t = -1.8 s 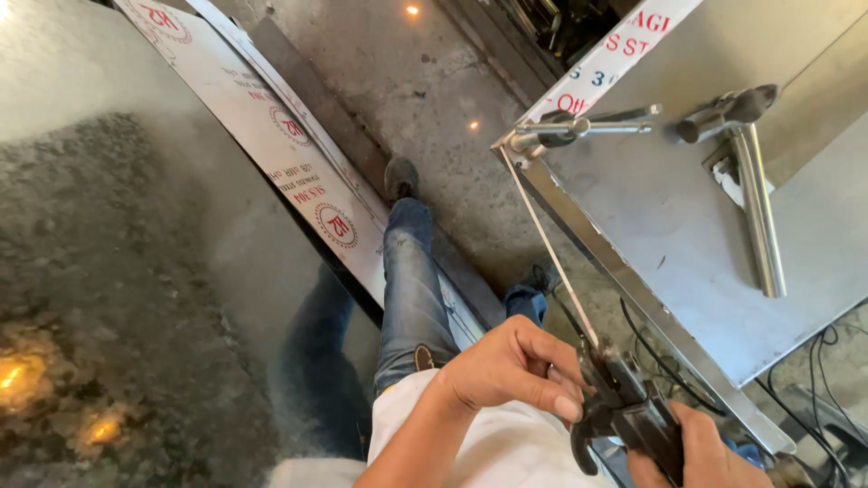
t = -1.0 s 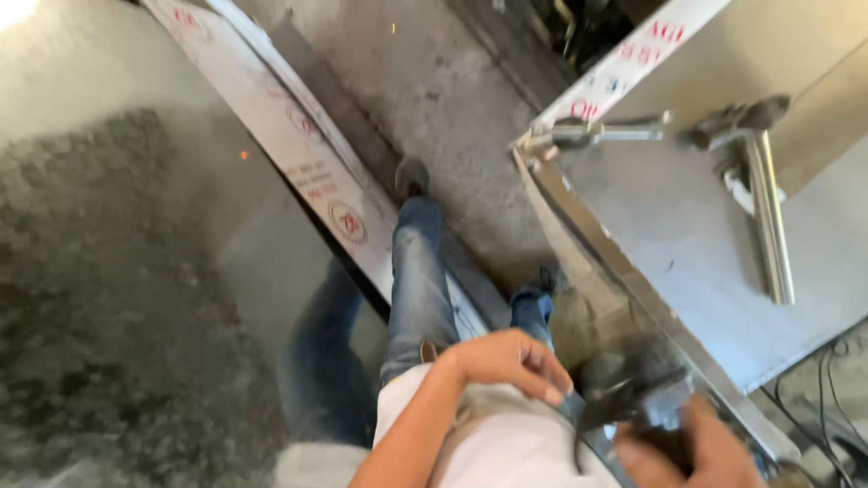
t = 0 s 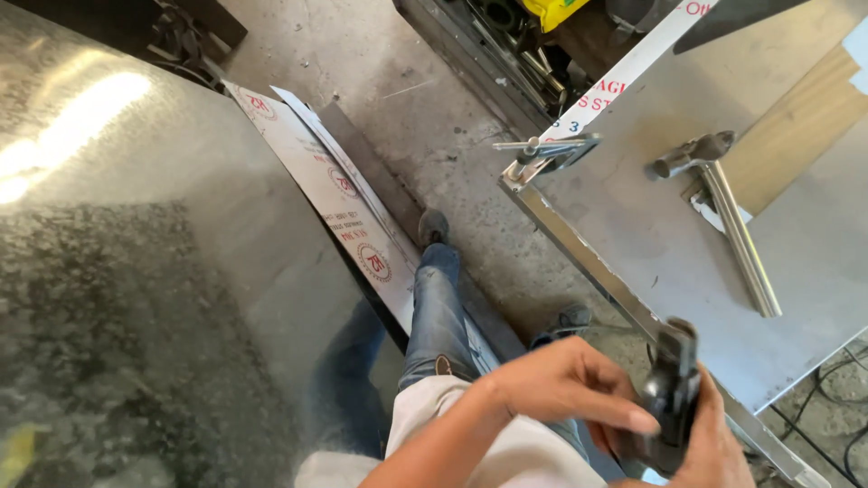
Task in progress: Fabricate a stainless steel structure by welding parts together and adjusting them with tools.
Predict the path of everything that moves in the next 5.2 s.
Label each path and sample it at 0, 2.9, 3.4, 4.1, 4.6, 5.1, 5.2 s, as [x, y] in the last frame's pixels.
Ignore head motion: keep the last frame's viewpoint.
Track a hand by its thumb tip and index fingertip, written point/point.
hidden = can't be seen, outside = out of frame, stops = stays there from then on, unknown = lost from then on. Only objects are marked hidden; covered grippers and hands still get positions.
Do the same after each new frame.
black electrode holder: [671, 393] hidden hidden [705, 389] [748, 464] outside outside
thin welding electrode rod: hidden hidden hidden [737, 370] [638, 364] outside outside
yellow electrode packet: [553, 11] [553, 11] outside outside stops
left hand: [638, 423]/[618, 438] outside outside [809, 247]/[811, 243] [640, 375]/[642, 358] outside outside

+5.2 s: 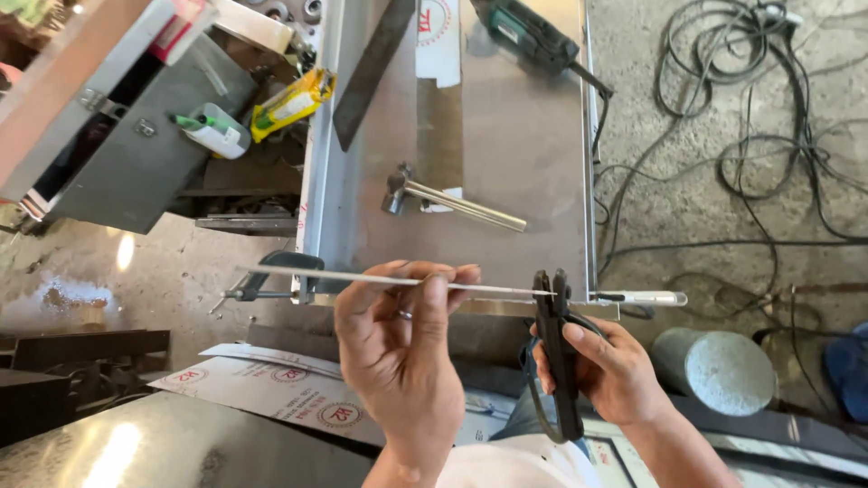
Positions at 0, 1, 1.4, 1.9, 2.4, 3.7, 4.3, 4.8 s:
black electrode holder: [556, 355] [562, 358] [560, 350] [546, 350] [474, 369] [418, 377] [421, 367] [421, 369]
thin welding electrode rod: [396, 281] [452, 281] [446, 294] [423, 284] [360, 320] [348, 321] [355, 316] [360, 319]
left hand: [434, 290]/[397, 265] [504, 295]/[481, 268] [525, 305]/[516, 291] [501, 304]/[499, 292] [461, 346]/[460, 326] [360, 405]/[361, 376] [353, 398]/[354, 369] [353, 400]/[354, 371]
right hand: [575, 326]/[541, 329] [590, 326]/[545, 335] [590, 339]/[553, 317] [560, 347]/[535, 329] [469, 410]/[469, 328] [472, 390]/[471, 352] [487, 382]/[480, 335] [486, 385]/[482, 343]

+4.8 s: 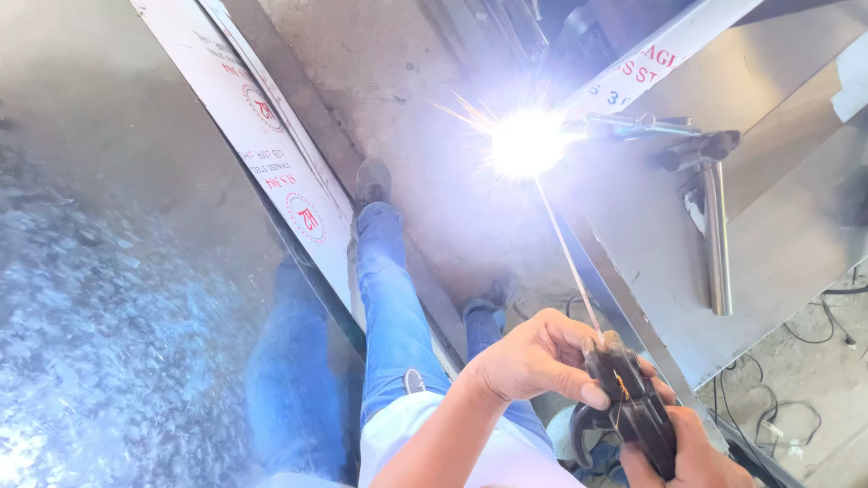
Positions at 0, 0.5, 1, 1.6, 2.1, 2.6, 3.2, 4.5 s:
black electrode holder: [631, 403] [626, 401] [660, 455] [603, 414] [598, 406] [594, 402] [599, 409] [601, 413]
thin welding electrode rod: [566, 253] [570, 268] [595, 293] [562, 271] [555, 265] [552, 263] [555, 266] [558, 278]
left hand: [594, 403]/[619, 372] [595, 400]/[617, 376] [621, 445]/[637, 421] [614, 416]/[624, 386] [611, 403]/[616, 370] [607, 398]/[612, 368] [616, 407]/[621, 378] [617, 410]/[622, 386]

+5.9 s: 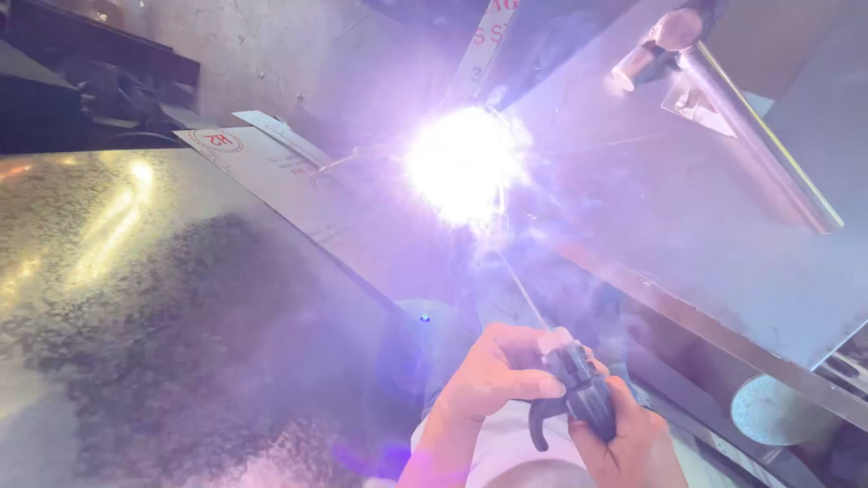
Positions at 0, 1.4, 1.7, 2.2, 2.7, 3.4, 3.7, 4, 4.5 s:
black electrode holder: [583, 389] [582, 381] [650, 403] hidden hidden outside outside stops
thin welding electrode rod: [521, 287] [519, 279] [577, 257] hidden hidden outside outside stops
metal C-clamp: [425, 133] [425, 133] [425, 133] [425, 133] [457, 130] [403, 123] [396, 131] [393, 127] [391, 137]
left hand: [555, 389]/[573, 357] [557, 378]/[567, 358] [484, 312]/[481, 302] [410, 130]/[371, 142] [400, 132]/[365, 146] [330, 85]/[340, 135] [324, 96]/[364, 138] [325, 92]/[363, 129] [378, 203]/[330, 113]
right hand: [579, 419]/[591, 378] [579, 417]/[581, 383] [628, 424]/[648, 383] unknown

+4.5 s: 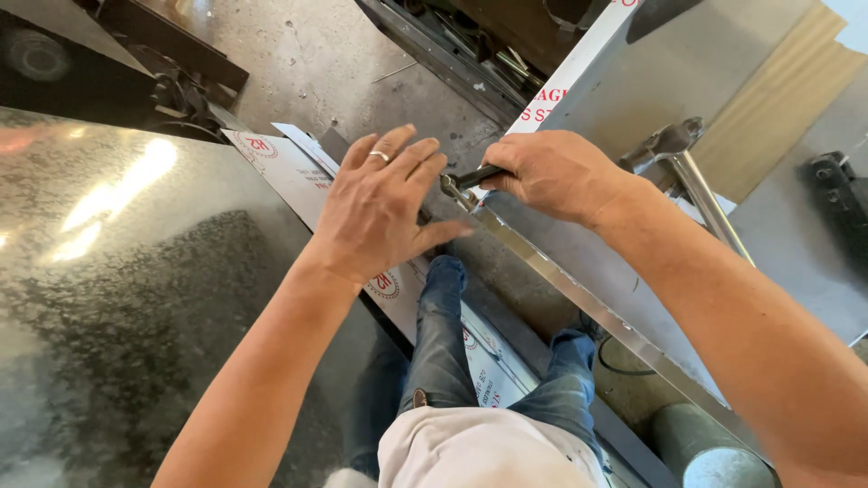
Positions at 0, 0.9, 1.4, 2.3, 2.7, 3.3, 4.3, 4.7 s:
metal C-clamp: [472, 179] [490, 185] [507, 167] [487, 179] [505, 171] [470, 159] [472, 133] [514, 161]
left hand: [457, 225]/[439, 155] [448, 181]/[447, 196] [472, 185]/[507, 139] [471, 204]/[455, 200] [486, 161]/[458, 197] [477, 187]/[505, 154] [499, 131]/[512, 105] [510, 142]/[492, 153]
right hand: [487, 187]/[496, 175] [506, 195]/[501, 183] [514, 197]/[508, 181] [540, 224]/[523, 200] [511, 216]/[520, 202] [499, 203]/[497, 190] [511, 208]/[511, 191] [504, 201]/[509, 183]

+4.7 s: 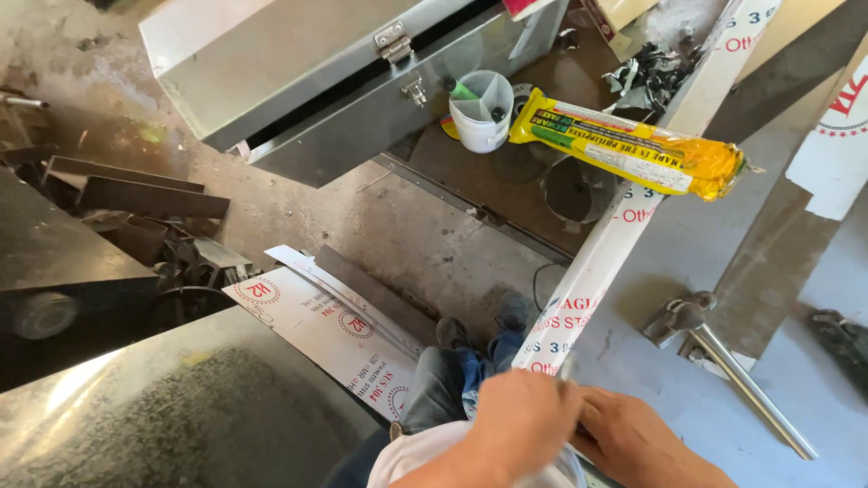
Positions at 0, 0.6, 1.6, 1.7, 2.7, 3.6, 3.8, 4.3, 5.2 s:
metal C-clamp: [576, 423] hidden [580, 385] [630, 337] [512, 426] [527, 417] [464, 337] [618, 94] hidden
left hand: [567, 398]/[549, 401] [626, 449]/[608, 397] [520, 410]/[501, 385] [459, 360]/[446, 331] [433, 395]/[427, 397] [444, 377]/[448, 349] [420, 350]/[430, 334] [380, 390]/[372, 380] [343, 266]/[342, 269]
right hand: [565, 436]/[563, 412] [612, 424]/[596, 402] [585, 406]/[595, 395] [620, 355]/[624, 359] [495, 481]/[510, 455] [450, 427]/[456, 419] [463, 354]/[484, 346] [610, 109]/[613, 100] [389, 220]/[391, 225]

